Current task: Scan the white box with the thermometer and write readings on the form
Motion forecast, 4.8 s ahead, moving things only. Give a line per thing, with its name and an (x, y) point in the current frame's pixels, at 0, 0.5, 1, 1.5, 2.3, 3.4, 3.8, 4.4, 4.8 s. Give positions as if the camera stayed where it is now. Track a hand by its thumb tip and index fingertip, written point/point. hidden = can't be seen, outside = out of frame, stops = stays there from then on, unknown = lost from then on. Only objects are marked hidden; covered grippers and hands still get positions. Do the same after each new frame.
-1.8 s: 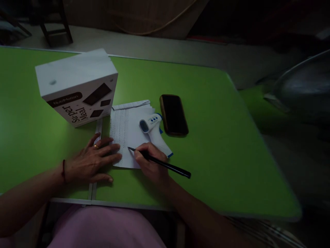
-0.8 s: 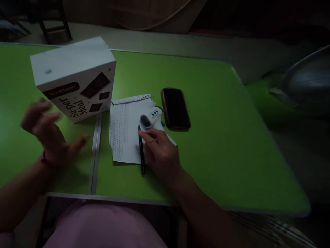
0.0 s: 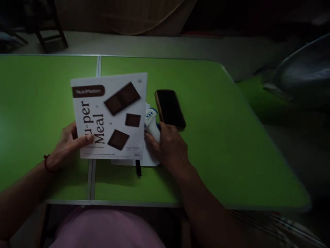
white Super Meal box: (110, 117) (118, 125) (117, 127) (116, 127) (115, 127) (111, 122) (69, 93) (66, 90) (66, 90)
white and blue infrared thermometer: (153, 125) (162, 118) (136, 132) (137, 131) (139, 134) (154, 127) (155, 133) stops
black pen: (138, 166) (138, 166) (138, 166) (138, 166) (138, 166) (138, 166) (138, 166) (148, 155) (163, 163)
left hand: (95, 137)/(95, 130) (104, 145)/(103, 128) (103, 146)/(102, 125) (102, 147)/(101, 127) (103, 148)/(101, 130) (96, 140)/(93, 127) (73, 124)/(57, 106) unknown
right hand: (146, 133)/(155, 123) (157, 127)/(163, 122) (147, 134)/(134, 136) (141, 139)/(132, 145) (142, 139)/(128, 138) (146, 133)/(158, 122) (141, 146)/(139, 141) (138, 148)/(139, 137) (136, 151)/(133, 148)

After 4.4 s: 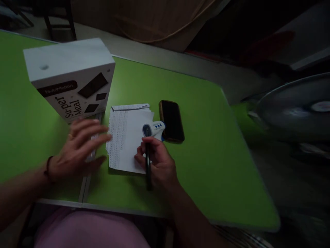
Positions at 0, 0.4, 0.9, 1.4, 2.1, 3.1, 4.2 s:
black pen: (148, 162) (162, 172) (151, 174) (150, 174) (151, 172) (153, 173) (157, 171)
right hand: (137, 154)/(139, 142) (134, 156)/(132, 153) (127, 157)/(128, 161) (127, 158)/(128, 160) (129, 156)/(129, 160) (130, 157)/(131, 161) (132, 156)/(133, 161)

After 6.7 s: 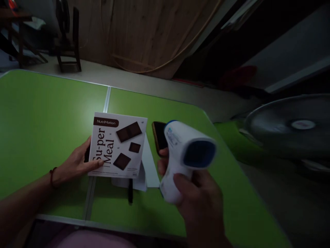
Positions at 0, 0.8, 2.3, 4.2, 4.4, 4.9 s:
white Super Meal box: (118, 145) (117, 145) (118, 145) (89, 110) stops
white and blue infrared thermometer: (181, 158) (138, 159) (137, 163) (153, 158) stops
black pen: (130, 189) (130, 189) hidden (140, 178) (144, 176) (160, 185)
left hand: (105, 161)/(106, 141) (105, 162)/(106, 139) (105, 162)/(105, 140) (81, 139)/(52, 117) (105, 171)/(112, 153) (115, 200)/(121, 178)
right hand: (164, 169)/(159, 156) (134, 164)/(128, 171) (131, 167)/(124, 170) (139, 170)/(129, 160) (137, 174)/(137, 155) (133, 173)/(133, 170)

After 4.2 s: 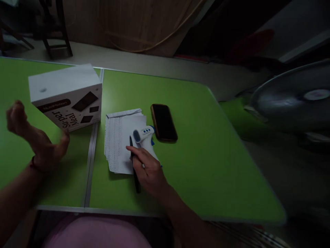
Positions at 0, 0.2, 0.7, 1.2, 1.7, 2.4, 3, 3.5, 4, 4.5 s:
black pen: (134, 164) (138, 162) (156, 170) (149, 177) (149, 177) (150, 176) (150, 176) (150, 177) (154, 175) (152, 175)
left hand: (69, 130)/(25, 109) (98, 161)/(102, 142) (111, 187)/(117, 166) stops
right hand: (134, 157)/(123, 148) (131, 161)/(131, 142) (128, 160)/(128, 156) (126, 162)/(126, 167) (125, 161)/(126, 166) (127, 161)/(127, 166) (127, 161)/(128, 166) stops

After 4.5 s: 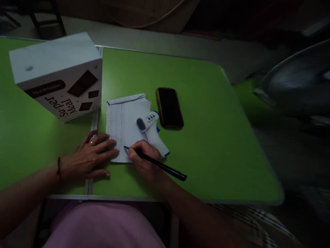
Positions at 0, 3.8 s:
black pen: (155, 163) (124, 209)
left hand: (113, 174)/(119, 153) (105, 148)/(107, 138)

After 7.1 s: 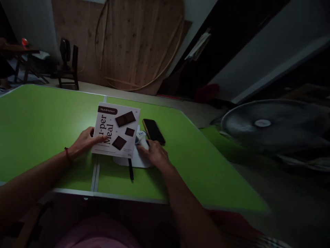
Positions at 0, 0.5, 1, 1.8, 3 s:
white and blue infrared thermometer: (143, 141) hidden (108, 136) (112, 136) (142, 143)
right hand: (139, 145)/(144, 143) (140, 135)/(130, 134) (124, 136)/(120, 140) (123, 137)/(121, 141) (139, 142)/(145, 136)

